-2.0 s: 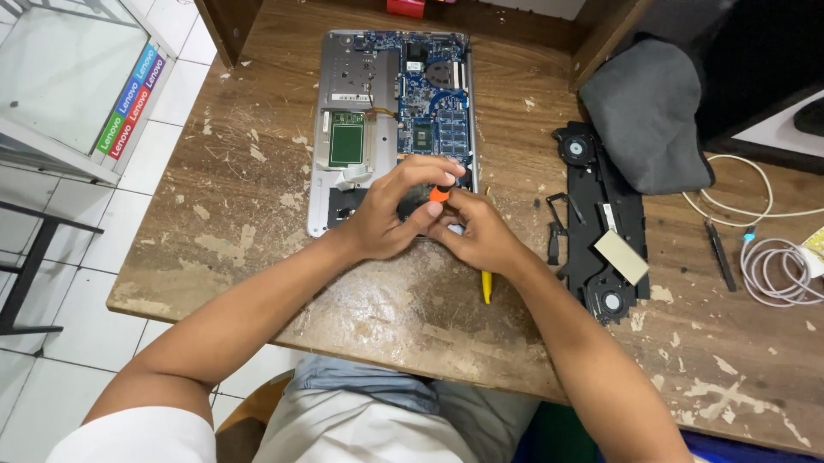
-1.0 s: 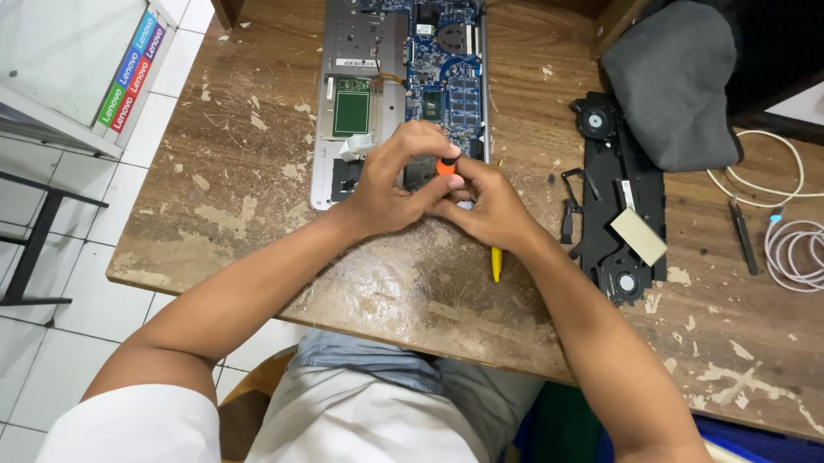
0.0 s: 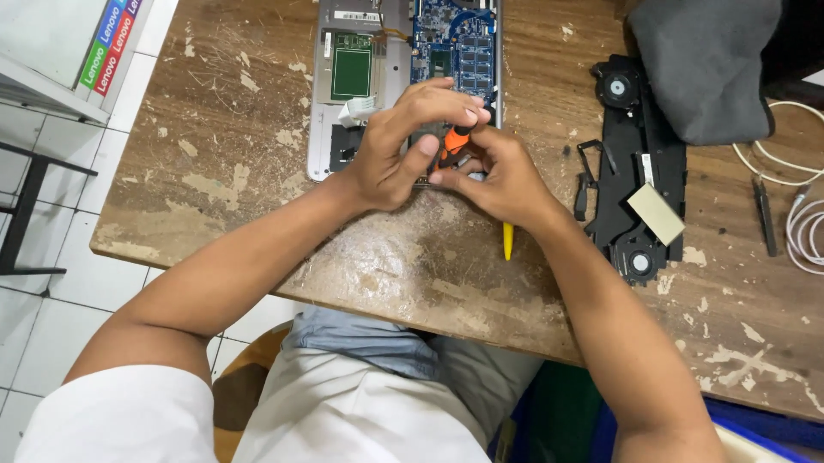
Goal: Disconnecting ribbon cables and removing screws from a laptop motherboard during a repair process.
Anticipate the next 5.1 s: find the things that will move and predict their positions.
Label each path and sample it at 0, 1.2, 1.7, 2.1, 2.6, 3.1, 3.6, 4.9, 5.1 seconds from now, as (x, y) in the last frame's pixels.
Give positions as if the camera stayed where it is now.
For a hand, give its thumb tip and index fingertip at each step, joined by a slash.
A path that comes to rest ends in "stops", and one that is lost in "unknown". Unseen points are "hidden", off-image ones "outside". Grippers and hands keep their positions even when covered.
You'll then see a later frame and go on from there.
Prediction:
left hand: (432, 142)/(470, 123) (436, 145)/(472, 119) (440, 145)/(473, 117) (444, 142)/(476, 118) (446, 141)/(470, 119) (447, 139)/(470, 115) (447, 134)/(466, 111) (443, 140)/(471, 117) (451, 140)/(473, 117)
right hand: (433, 179)/(435, 146) (433, 180)/(435, 159) (433, 183)/(435, 153) (437, 184)/(431, 152) (433, 178)/(436, 150) (441, 168)/(441, 153) (441, 170)/(442, 161) (444, 176)/(449, 156) (444, 177)/(444, 168)

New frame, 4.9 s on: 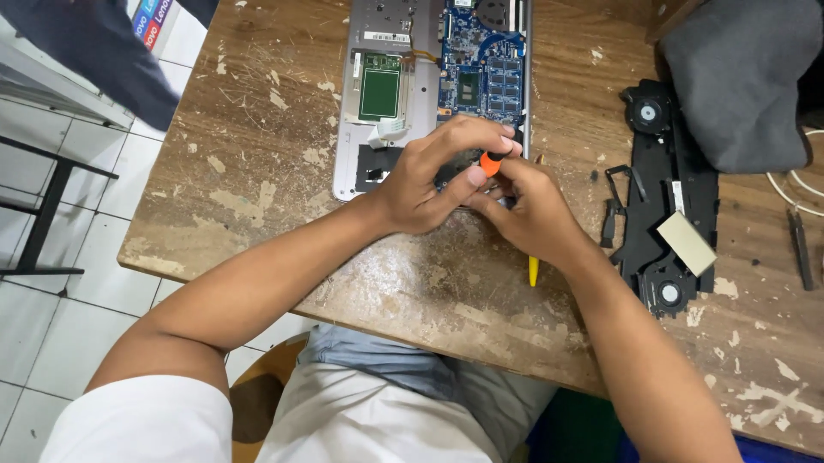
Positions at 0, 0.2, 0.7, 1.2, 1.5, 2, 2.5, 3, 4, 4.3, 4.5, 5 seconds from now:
orange and black screwdriver: (489, 165) (488, 162) (491, 164) (484, 163) (483, 169) (483, 165) (485, 166) (483, 168) (484, 167) (489, 166) (495, 158) (560, 123)
left hand: (480, 168)/(509, 145) (487, 168)/(511, 146) (500, 175)/(517, 145) (489, 165)/(505, 144) (505, 181)/(503, 152) (503, 177)/(506, 149) (500, 174)/(505, 149) (504, 179)/(505, 149) (457, 174)/(505, 149) (456, 176)/(507, 149) (454, 170)/(498, 112) (491, 172)/(482, 157)
right hand: (470, 196)/(477, 176) (472, 199)/(472, 189) (467, 195)/(463, 189) (469, 192)/(467, 186) (462, 195)/(468, 176) (466, 199)/(469, 176) (462, 197)/(467, 172) (463, 196)/(463, 168) (474, 193)/(482, 186) (465, 190)/(476, 165) (482, 181)/(481, 153) (542, 128)/(553, 114)

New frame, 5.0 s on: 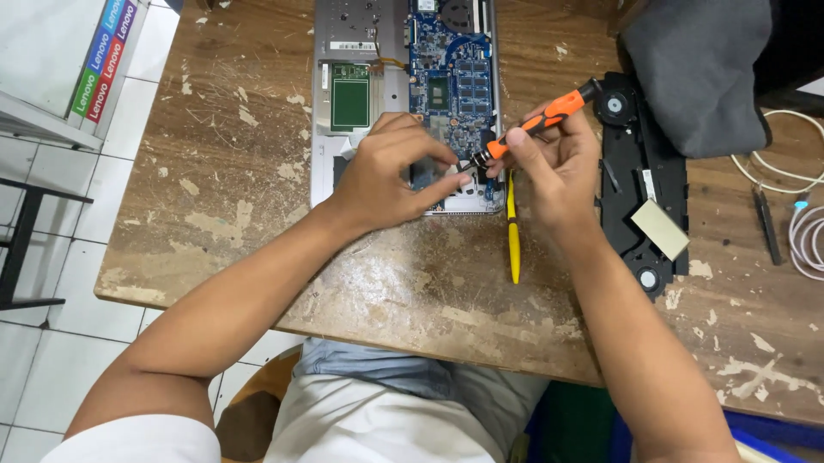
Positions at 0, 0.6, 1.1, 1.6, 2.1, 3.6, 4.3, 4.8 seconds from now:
orange and black screwdriver: (530, 127) (543, 127) (527, 140) (533, 138) (539, 143) (552, 127) (469, 156) (444, 197)
opened silver laptop with blue motherboard: (408, 95) (408, 95) (408, 95) (408, 95) (408, 95) (378, 120) (372, 113) (397, 111)
yellow-handled brush: (512, 229) (512, 229) (512, 229) (512, 229) (512, 229) (514, 199) (478, 225) (484, 151)
left hand: (466, 180)/(457, 166) (457, 170)/(456, 167) (397, 99)/(402, 98) (357, 39)/(359, 27) (404, 137)/(411, 108) (272, 220)/(299, 226) (271, 206)/(241, 135) (249, 138)/(264, 70)
right hand: (513, 134)/(523, 118) (521, 135)/(535, 122) (507, 151)/(521, 138) (511, 147)/(526, 139) (512, 151)/(528, 140) (541, 128)/(542, 123) (464, 163)/(467, 152) (445, 201)/(467, 197)

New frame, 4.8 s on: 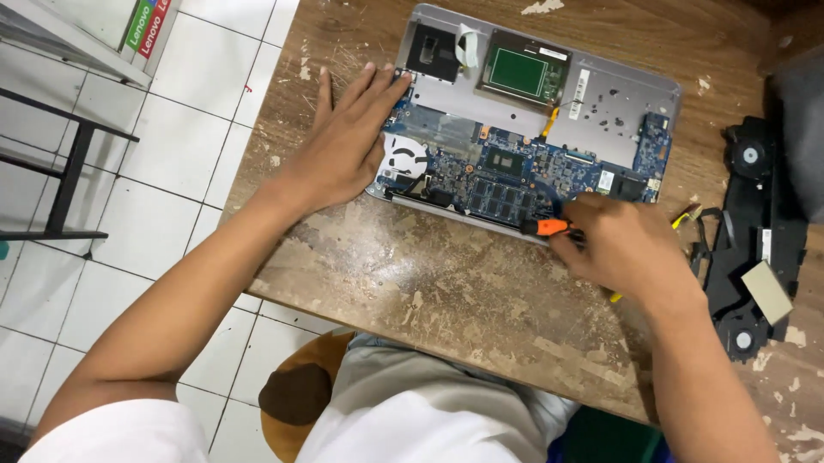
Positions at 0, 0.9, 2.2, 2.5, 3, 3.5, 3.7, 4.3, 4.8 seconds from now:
orange and black screwdriver: (556, 228) (475, 173) (471, 165) (476, 159) (493, 212) (527, 189) (550, 164) (559, 201) (551, 205)
opened silver laptop with blue motherboard: (525, 131) (532, 131) (532, 131) (532, 131) (534, 130) (540, 105) (544, 91) (558, 82) (554, 87)
yellow-handled brush: (672, 226) (693, 227) stops
left hand: (375, 142)/(408, 76) (416, 179)/(414, 179) (419, 176)/(413, 173) (420, 179)/(415, 174) (400, 170)/(402, 167) (413, 194)/(424, 180) (437, 197)/(447, 176) (483, 195)/(486, 179) (499, 182)/(503, 177)
right hand: (557, 233)/(582, 233) (467, 181)/(462, 168) (460, 172)/(457, 158) (461, 168)/(461, 151) (466, 224)/(490, 184) (500, 205)/(520, 172) (522, 194)/(542, 151) (556, 211)/(559, 192) (540, 211)/(550, 190)

